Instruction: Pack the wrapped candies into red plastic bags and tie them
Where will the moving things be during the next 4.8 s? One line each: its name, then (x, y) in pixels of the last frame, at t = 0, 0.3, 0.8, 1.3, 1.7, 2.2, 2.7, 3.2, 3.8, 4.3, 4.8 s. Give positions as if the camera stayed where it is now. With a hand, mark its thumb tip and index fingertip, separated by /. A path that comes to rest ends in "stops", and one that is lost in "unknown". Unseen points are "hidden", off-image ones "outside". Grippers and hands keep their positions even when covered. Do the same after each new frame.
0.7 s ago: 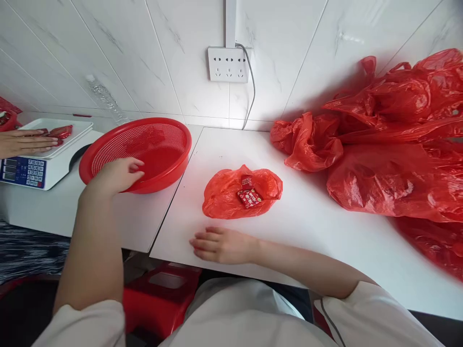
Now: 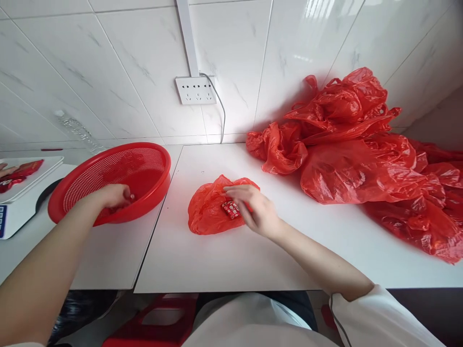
red plastic bag: (217, 206) (220, 205) (231, 203) (230, 195) (236, 190) (234, 198) (232, 184) (233, 188) (230, 191) (233, 192) (239, 190)
small red wrapped candy: hidden (208, 188) (225, 199) hidden hidden hidden hidden hidden hidden hidden hidden
right hand: (237, 206)/(223, 198) (240, 193)/(232, 189) (254, 206)/(250, 203) (274, 169)/(268, 167) (290, 145)/(282, 143) (270, 202)/(273, 166) (256, 161)/(256, 159) (253, 147)/(254, 151) (241, 160)/(240, 159) (256, 161)/(239, 159) (240, 160)/(235, 166)

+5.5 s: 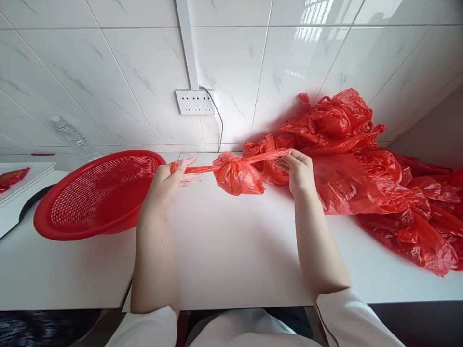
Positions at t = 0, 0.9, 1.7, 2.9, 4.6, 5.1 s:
red plastic bag: (237, 174) (236, 209) (335, 169) hidden hidden hidden
bundle of crumpled red plastic bags: (269, 158) (269, 158) (269, 158) (272, 153) (286, 148) (275, 162)
left hand: (188, 160)/(198, 162) (223, 205)/(219, 203) (222, 187)/(221, 177) (212, 193)/(207, 185) unknown
right hand: (282, 154)/(279, 158) (229, 205)/(231, 203) (357, 167)/(346, 150) (276, 170)/(273, 162) (278, 166)/(279, 171) (236, 175)/(238, 172)

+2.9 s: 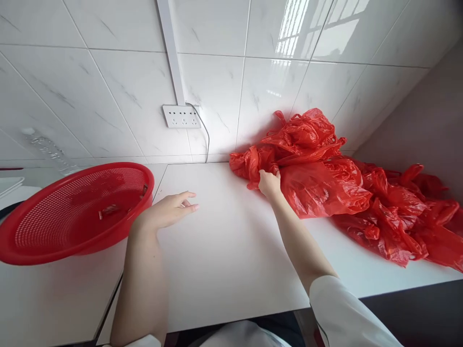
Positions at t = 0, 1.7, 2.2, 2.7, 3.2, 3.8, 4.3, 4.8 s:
red plastic bag: hidden hidden (209, 172) (220, 187) (222, 197) (229, 201) (214, 184) (224, 204)
bundle of crumpled red plastic bags: (255, 164) (267, 159) (254, 184) stops
right hand: (260, 180)/(257, 173) (261, 176)/(262, 180) (221, 185)/(224, 182) (246, 179)/(252, 186) (241, 180)/(240, 167) (227, 190)/(229, 174) (247, 194)/(240, 183) (248, 182)/(237, 173)

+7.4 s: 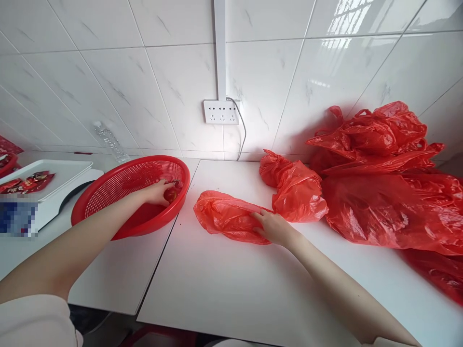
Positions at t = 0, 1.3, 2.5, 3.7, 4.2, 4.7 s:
red plastic bag: (231, 218) (235, 213) (233, 212) (249, 217) (251, 214) (242, 218)
bunch of red wrapped candies: (171, 193) (239, 212) (236, 211) hidden hidden hidden
small red wrapped candy: (177, 184) (177, 184) (211, 169) hidden hidden hidden
left hand: (172, 205)/(176, 191) (238, 223)/(246, 207) (216, 171)/(220, 166) (182, 199)/(204, 180) (193, 186)/(187, 191) (241, 204)/(241, 171)
right hand: (256, 227)/(252, 216) (255, 223)/(253, 217) (254, 223)/(251, 216) (324, 169)/(318, 161) (324, 164)/(316, 165) (285, 179)/(282, 175)

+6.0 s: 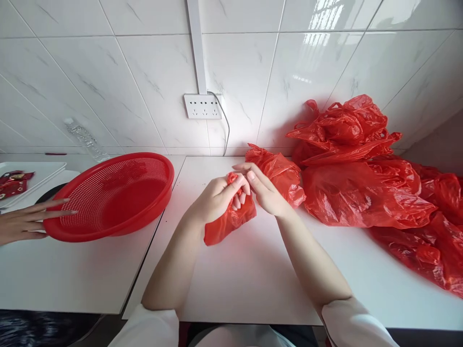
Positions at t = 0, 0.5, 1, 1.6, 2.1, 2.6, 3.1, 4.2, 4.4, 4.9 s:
red plastic bag: (230, 215) (234, 207) (232, 188) (231, 209) (227, 204) (315, 157) hidden hidden hidden hidden
red plastic bag: hidden hidden hidden hidden hidden hidden hidden (243, 172) (242, 179) (226, 178)
bundle of crumpled red plastic bags: (279, 173) (279, 173) (279, 173) (279, 173) (279, 173) (279, 173) (279, 173) (267, 194) (274, 189) (281, 171)
left hand: (244, 176)/(249, 196) (231, 167)/(244, 161) (195, 160)/(206, 169) (216, 216)/(222, 181) (224, 204)/(225, 202) (236, 199)/(240, 189) (237, 201)/(237, 198) (243, 181)/(236, 164) (229, 172)/(233, 173) (212, 163)/(214, 168)
right hand: (249, 172)/(235, 170) (253, 171)/(245, 175) (279, 166)/(274, 172) (246, 201)/(245, 179) (240, 202)/(235, 199) (344, 159)/(335, 145) unknown

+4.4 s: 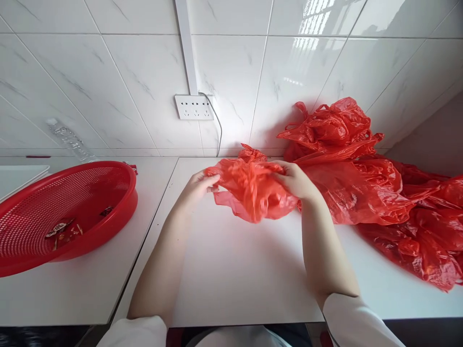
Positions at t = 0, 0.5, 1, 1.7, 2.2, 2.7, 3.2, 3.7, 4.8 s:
red plastic bag: (233, 181) (218, 181) (228, 190) (219, 201) (231, 207) (226, 201) (225, 205) (221, 199) (225, 202)
bundle of crumpled red plastic bags: (265, 191) (272, 173) stops
left hand: (220, 175)/(224, 176) (203, 166)/(205, 170) (224, 189)/(222, 176) (190, 186)/(193, 181) (226, 205)/(229, 206) (208, 212)/(211, 195) (222, 214)/(215, 194) (179, 165)/(178, 163) unknown
right hand: (271, 174)/(262, 168) (285, 164)/(291, 152) (239, 182)/(238, 174) (242, 209)/(238, 192) (249, 207)/(247, 209) (255, 209)/(245, 202) (237, 218)/(235, 215) (229, 212)/(231, 205) (229, 212)/(235, 213)

